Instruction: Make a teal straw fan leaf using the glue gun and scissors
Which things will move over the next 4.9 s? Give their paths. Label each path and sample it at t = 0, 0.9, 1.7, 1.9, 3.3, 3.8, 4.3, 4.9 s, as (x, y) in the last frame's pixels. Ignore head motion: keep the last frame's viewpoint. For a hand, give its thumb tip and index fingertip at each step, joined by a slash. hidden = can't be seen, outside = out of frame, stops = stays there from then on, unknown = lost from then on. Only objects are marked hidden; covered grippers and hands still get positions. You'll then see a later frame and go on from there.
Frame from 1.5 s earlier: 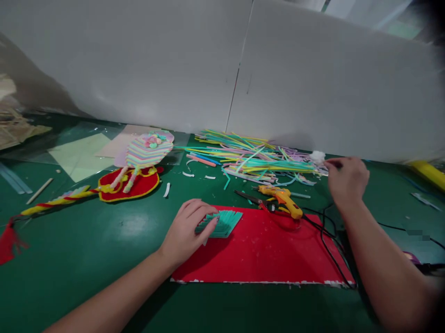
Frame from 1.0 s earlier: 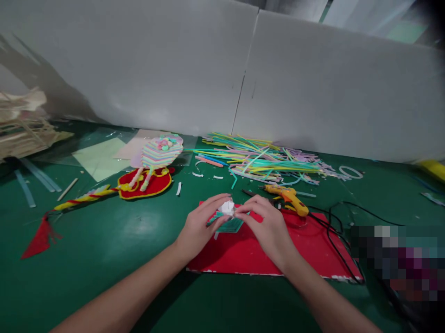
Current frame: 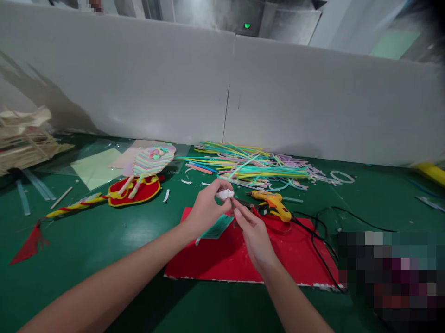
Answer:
small white fluffy flower: (226, 194) (178, 166) stops
left hand: (227, 197)/(230, 190) (193, 191)/(197, 187) (199, 215)/(204, 216) (197, 212)/(201, 214) (192, 228)/(194, 228) (193, 228)/(195, 229) (193, 222)/(197, 223) (192, 212)/(194, 214)
right hand: (236, 211)/(232, 199) (236, 212)/(238, 216) (236, 215)/(234, 218) (239, 215)/(236, 217) (214, 238)/(210, 235) (213, 238)/(211, 235) (213, 237)/(211, 235) (215, 234)/(214, 234)

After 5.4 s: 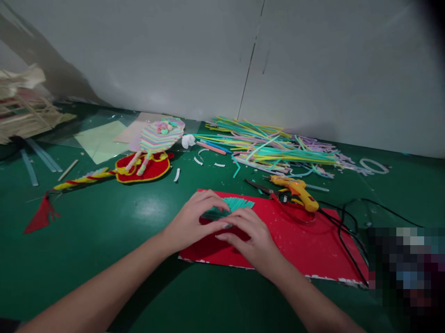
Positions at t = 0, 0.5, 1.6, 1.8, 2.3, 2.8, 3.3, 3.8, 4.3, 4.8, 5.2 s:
left hand: (227, 223)/(228, 213) (214, 202)/(217, 204) (211, 209)/(214, 212) (211, 210)/(213, 213) (213, 209)/(213, 212) (214, 212)/(216, 210) (209, 219)/(211, 216) (206, 208)/(208, 208) (207, 211)/(207, 210) (205, 198)/(208, 201) (197, 190)/(200, 192)
right hand: (220, 234)/(217, 224) (247, 207)/(241, 212) (229, 220)/(227, 216) (229, 220)/(227, 217) (229, 220)/(228, 217) (230, 219)/(228, 216) (230, 219)/(228, 216) (230, 220)/(228, 216) (229, 220)/(227, 216) (265, 195)/(260, 199) (276, 196)/(270, 196)

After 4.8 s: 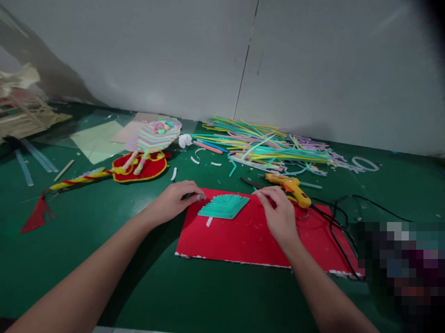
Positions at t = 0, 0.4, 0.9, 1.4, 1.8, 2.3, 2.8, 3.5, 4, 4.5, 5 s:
orange-yellow glue gun: (291, 186) (291, 186) (291, 186) (291, 186) (291, 186) (291, 186) (290, 183) (312, 177) (318, 172) stops
long teal pipe cleaner: hidden hidden hidden hidden hidden hidden hidden hidden hidden (286, 134) (299, 124)
left hand: (201, 196)/(204, 199) (193, 188)/(196, 190) (188, 192)/(189, 192) (189, 193)/(191, 193) (189, 189)/(188, 192) (189, 187)/(187, 187) (195, 181)/(194, 184) (191, 178)/(193, 185) (191, 178)/(193, 185) (195, 180)/(198, 184) (231, 220)/(231, 196)
right hand: (259, 192)/(254, 196) (269, 193)/(264, 193) (276, 195)/(272, 196) (286, 197)/(284, 202) (285, 196)/(282, 202) (288, 194)/(282, 199) (291, 184)/(290, 178) (320, 182)/(315, 185) (284, 150)/(283, 150) (309, 130)/(301, 129) (332, 113)/(322, 115)

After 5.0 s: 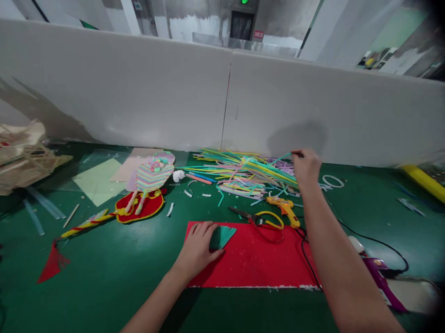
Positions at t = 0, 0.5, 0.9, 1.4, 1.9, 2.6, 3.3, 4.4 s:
long teal pipe cleaner: (273, 160) (335, 139) (279, 204) (242, 249) (237, 265) (245, 271) stops
left hand: (222, 250)/(221, 228) (221, 253)/(224, 230) (221, 241)/(222, 222) (222, 247)/(225, 249) (215, 257)/(215, 265) (217, 291)/(218, 263) (219, 285)/(212, 254) (223, 280)/(214, 250)
right hand: (295, 155)/(289, 154) (310, 143)/(304, 139) (273, 201)/(267, 197) (247, 251)/(239, 244) (238, 267)/(231, 266) (238, 266)/(234, 267) (236, 267)/(232, 266) (235, 266)/(232, 264)

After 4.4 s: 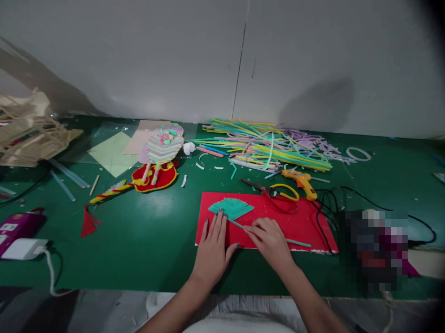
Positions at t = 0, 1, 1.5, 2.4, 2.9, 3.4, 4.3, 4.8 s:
long teal pipe cleaner: (257, 233) (257, 228) (258, 229) (259, 232) (258, 230) (257, 228) (254, 208) (253, 205)
right hand: (248, 230)/(245, 229) (243, 226)/(240, 222) (241, 226)/(239, 224) (240, 225)/(239, 224) (240, 225)/(237, 223) (240, 224)/(237, 222) (238, 223)/(235, 223) (246, 217)/(239, 220)

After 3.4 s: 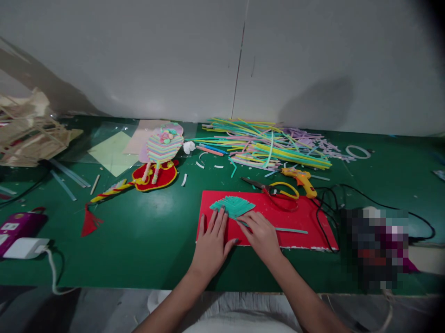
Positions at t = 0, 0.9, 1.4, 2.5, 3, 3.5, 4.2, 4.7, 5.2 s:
long teal pipe cleaner: (257, 226) (254, 206) (253, 203) (257, 204) (258, 203) (258, 202) (257, 205) stops
right hand: (240, 222)/(237, 220) (238, 221)/(235, 221) (246, 215)/(239, 218) (256, 213)/(251, 210) (255, 214)/(251, 210) (253, 213)/(250, 212) (256, 208)/(254, 208) (255, 210)/(255, 208) (253, 210)/(253, 209)

